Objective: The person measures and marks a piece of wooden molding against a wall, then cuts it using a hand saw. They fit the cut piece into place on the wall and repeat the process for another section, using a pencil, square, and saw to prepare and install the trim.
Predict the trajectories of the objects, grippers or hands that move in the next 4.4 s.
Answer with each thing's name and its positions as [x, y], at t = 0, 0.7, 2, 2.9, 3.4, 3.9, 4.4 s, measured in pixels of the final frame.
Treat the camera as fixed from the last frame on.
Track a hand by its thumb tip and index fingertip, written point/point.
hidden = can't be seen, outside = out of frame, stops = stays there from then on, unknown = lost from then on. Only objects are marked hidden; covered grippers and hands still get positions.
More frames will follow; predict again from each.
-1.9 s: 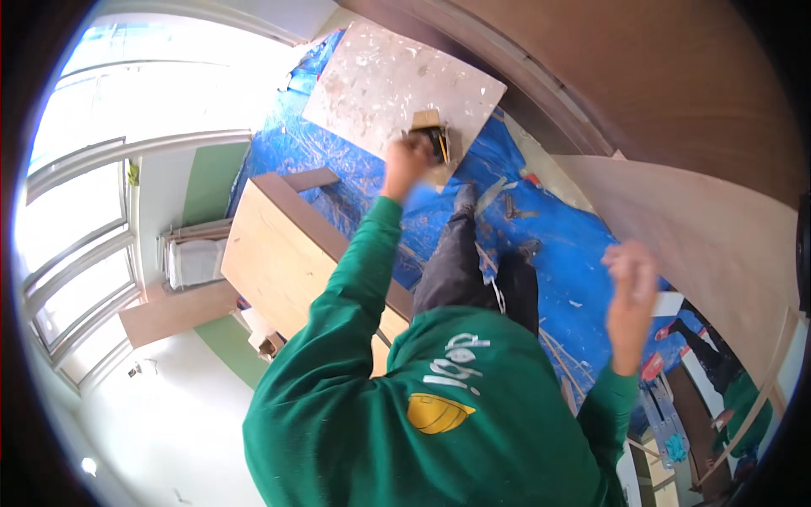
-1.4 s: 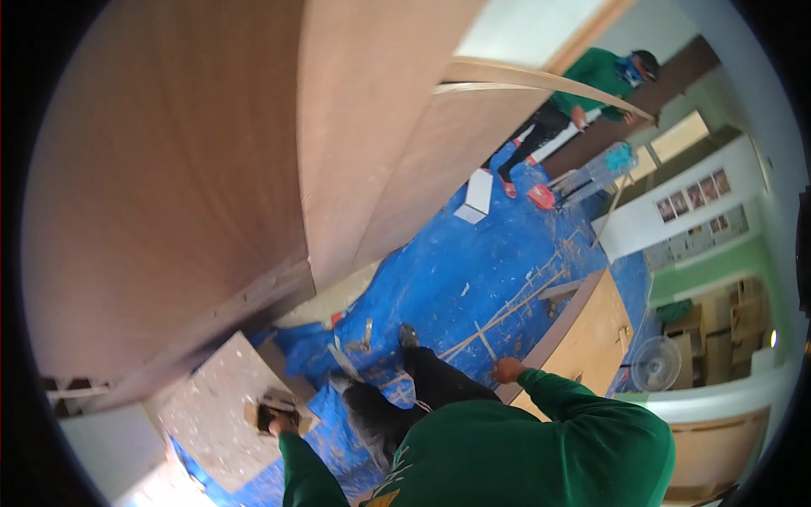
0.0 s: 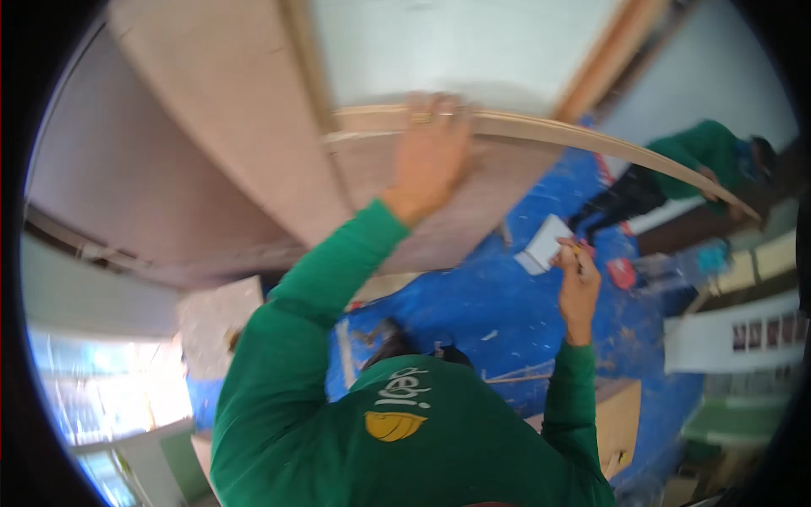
long wooden trim strip: [608, 146] [640, 147] [652, 155] [634, 152] [664, 148] stops
yellow pencil: [577, 261] [616, 171] [617, 174] [640, 187] [572, 178] [563, 184] [560, 188]
left hand: [486, 145]/[476, 102] [422, 124]/[426, 99] [548, 142]/[554, 110] [544, 145]/[535, 121] [541, 146]/[537, 121] stops
right hand: [570, 248]/[560, 242] [608, 152]/[622, 130] [611, 157]/[621, 135] [633, 162]/[630, 143] [597, 133]/[596, 128] [588, 134]/[593, 132] [588, 135]/[594, 134]

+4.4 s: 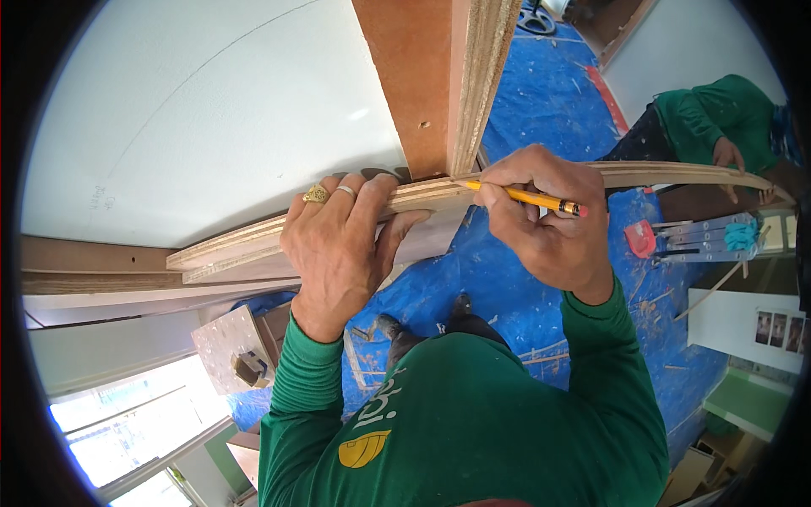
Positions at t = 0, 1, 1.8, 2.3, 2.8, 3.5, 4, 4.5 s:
long wooden trim strip: [669, 174] [661, 170] [646, 80] [590, 193] [546, 344] [546, 411] [542, 414] [529, 379]
yellow pencil: [521, 195] [533, 195] hidden hidden [415, 458] [399, 470] [390, 470] [399, 476]
left hand: [416, 218]/[386, 186] [397, 214]/[377, 181] [403, 261]/[394, 202] [423, 366]/[434, 336] [481, 443]/[486, 423] [491, 452]/[507, 463] [502, 442]/[504, 441] [496, 432]/[496, 433]
right hand: [490, 193]/[501, 191] [502, 202]/[504, 197] [427, 406]/[421, 404] [407, 427]/[405, 426] [410, 455]/[419, 444] [389, 463]/[396, 462] [393, 461]/[397, 461] [421, 469]/[406, 473]

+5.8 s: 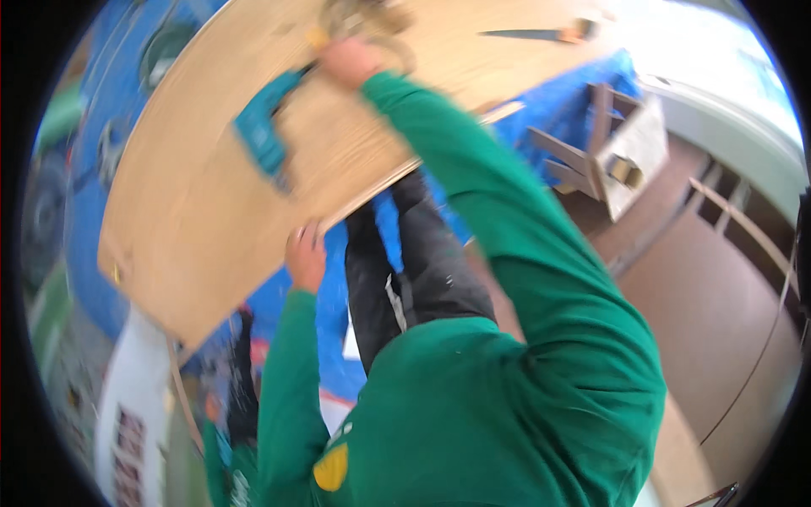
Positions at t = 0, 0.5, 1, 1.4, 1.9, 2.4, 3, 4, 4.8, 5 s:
long wooden trim strip: [304, 234] [299, 250] [273, 256] [282, 213] [257, 204] stops
yellow pencil: [317, 41] [401, 148] [389, 131] [384, 108] hidden hidden hidden hidden hidden hidden
wooden hand plane: [387, 15] [366, 4] stops
left hand: [320, 235]/[315, 222] [327, 234]/[319, 221] [316, 251]/[279, 242] [409, 311]/[381, 320] [450, 311]/[444, 318] [445, 311]/[449, 306] [420, 345]/[422, 331] [426, 339]/[428, 331] [401, 365]/[405, 361] [390, 356]/[385, 354]
right hand: [332, 61]/[336, 59] [408, 185]/[396, 161] [406, 154]/[401, 148] [411, 132]/[383, 114] [367, 156]/[319, 141] [326, 254]/[319, 250] [273, 331]/[278, 324] [328, 376]/[328, 366] [377, 293]/[383, 279] [359, 277]/[361, 264]

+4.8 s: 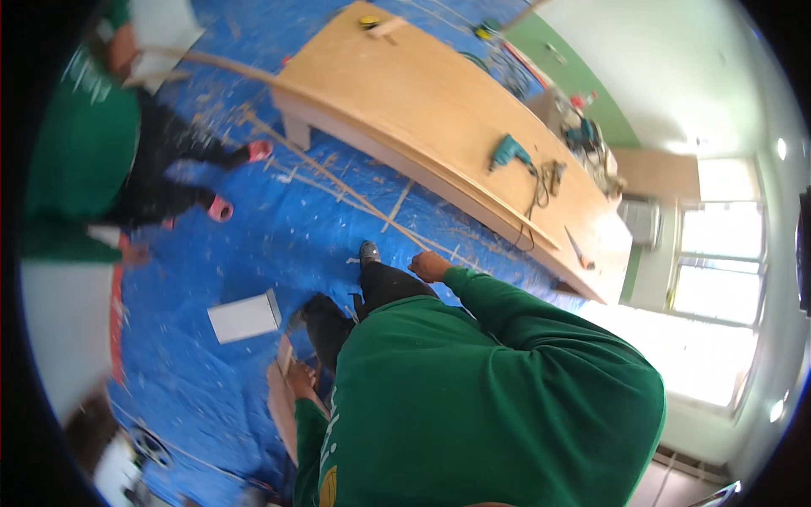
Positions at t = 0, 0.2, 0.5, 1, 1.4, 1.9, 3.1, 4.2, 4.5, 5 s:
yellow pencil: hidden hidden hidden hidden [622, 328] hidden [603, 252] stops
left hand: [298, 363]/[305, 365] [299, 344]/[294, 339] [286, 306]/[284, 308] [365, 257]/[358, 260] [387, 319]/[374, 316] [471, 271]/[458, 266] [558, 181]/[552, 166] [552, 179]/[546, 165] [548, 181]/[543, 167] [559, 185]/[552, 170]
right hand: [408, 270]/[416, 270] [426, 243]/[429, 243] [457, 312]/[464, 304] [431, 375]/[429, 377] [622, 314]/[621, 310] [705, 308]/[711, 302] [596, 248]/[603, 245] stops

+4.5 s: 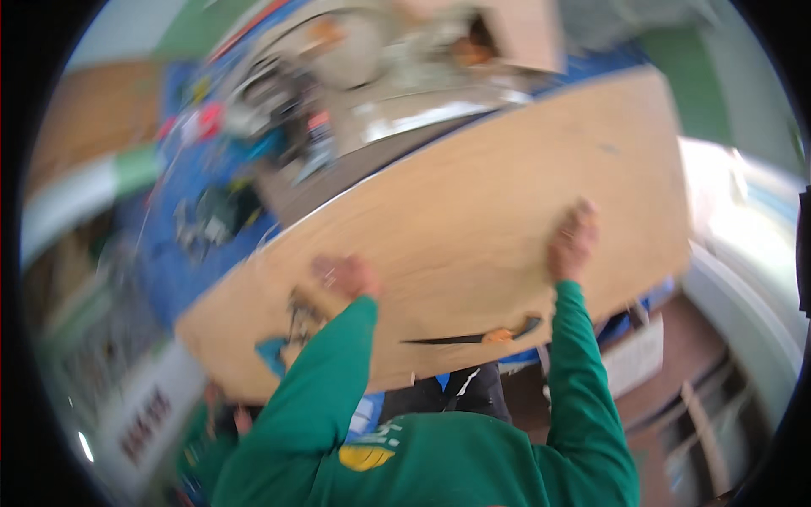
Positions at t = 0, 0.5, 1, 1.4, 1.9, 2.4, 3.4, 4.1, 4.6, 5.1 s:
yellow pencil: [584, 222] [594, 213] [596, 208] [541, 235] [467, 214] [477, 151] [513, 421] [473, 353] [483, 340] [507, 399]
metal try square: [467, 347] [467, 347] [467, 347] [467, 347] [467, 347] [467, 347] [467, 347] [467, 347] [465, 347] [483, 390]
left hand: [348, 255]/[319, 259] [362, 245]/[327, 249] [364, 240]/[330, 243] [360, 240]/[327, 242] [368, 268]/[351, 255] [445, 425]/[447, 424] [386, 428]/[388, 426] [389, 399]/[378, 379] [397, 405]/[385, 387] [405, 420]/[400, 410]
right hand: [568, 221]/[579, 205] [574, 212]/[587, 199] [582, 204]/[596, 192] [519, 233]/[534, 219] [453, 218]/[468, 202] [475, 178]/[475, 152] [506, 418]/[509, 420] [467, 358]/[470, 352] [476, 348]/[479, 342] [487, 399]/[496, 395]

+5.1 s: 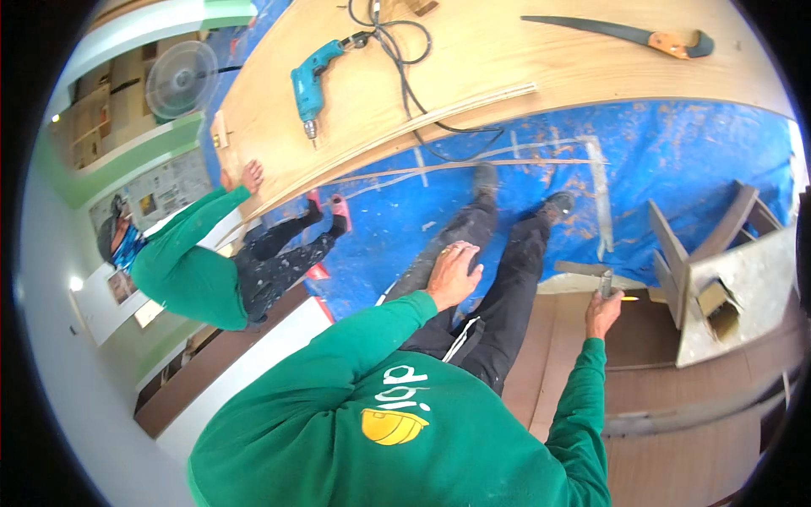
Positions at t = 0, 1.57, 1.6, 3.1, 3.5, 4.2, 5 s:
long wooden trim strip: [323, 166] [308, 184] [307, 183] [304, 172] [304, 173] [307, 175] [311, 174]
yellow pencil: [625, 299] hidden hidden hidden hidden [375, 195] [371, 171]
metal try square: [596, 274] [397, 196] [397, 192] [368, 151] stops
left hand: [479, 269]/[476, 247] [352, 173]/[349, 160] [352, 174]/[349, 159] [367, 185]/[360, 154] [369, 184]/[360, 153] [372, 186]/[363, 155] [376, 181]/[365, 154]
right hand: [598, 293]/[611, 289] [395, 230]/[400, 224] [392, 225]/[397, 219] [359, 181]/[363, 183] [360, 182]/[365, 183] [371, 195]/[385, 186] [371, 190]/[370, 173]

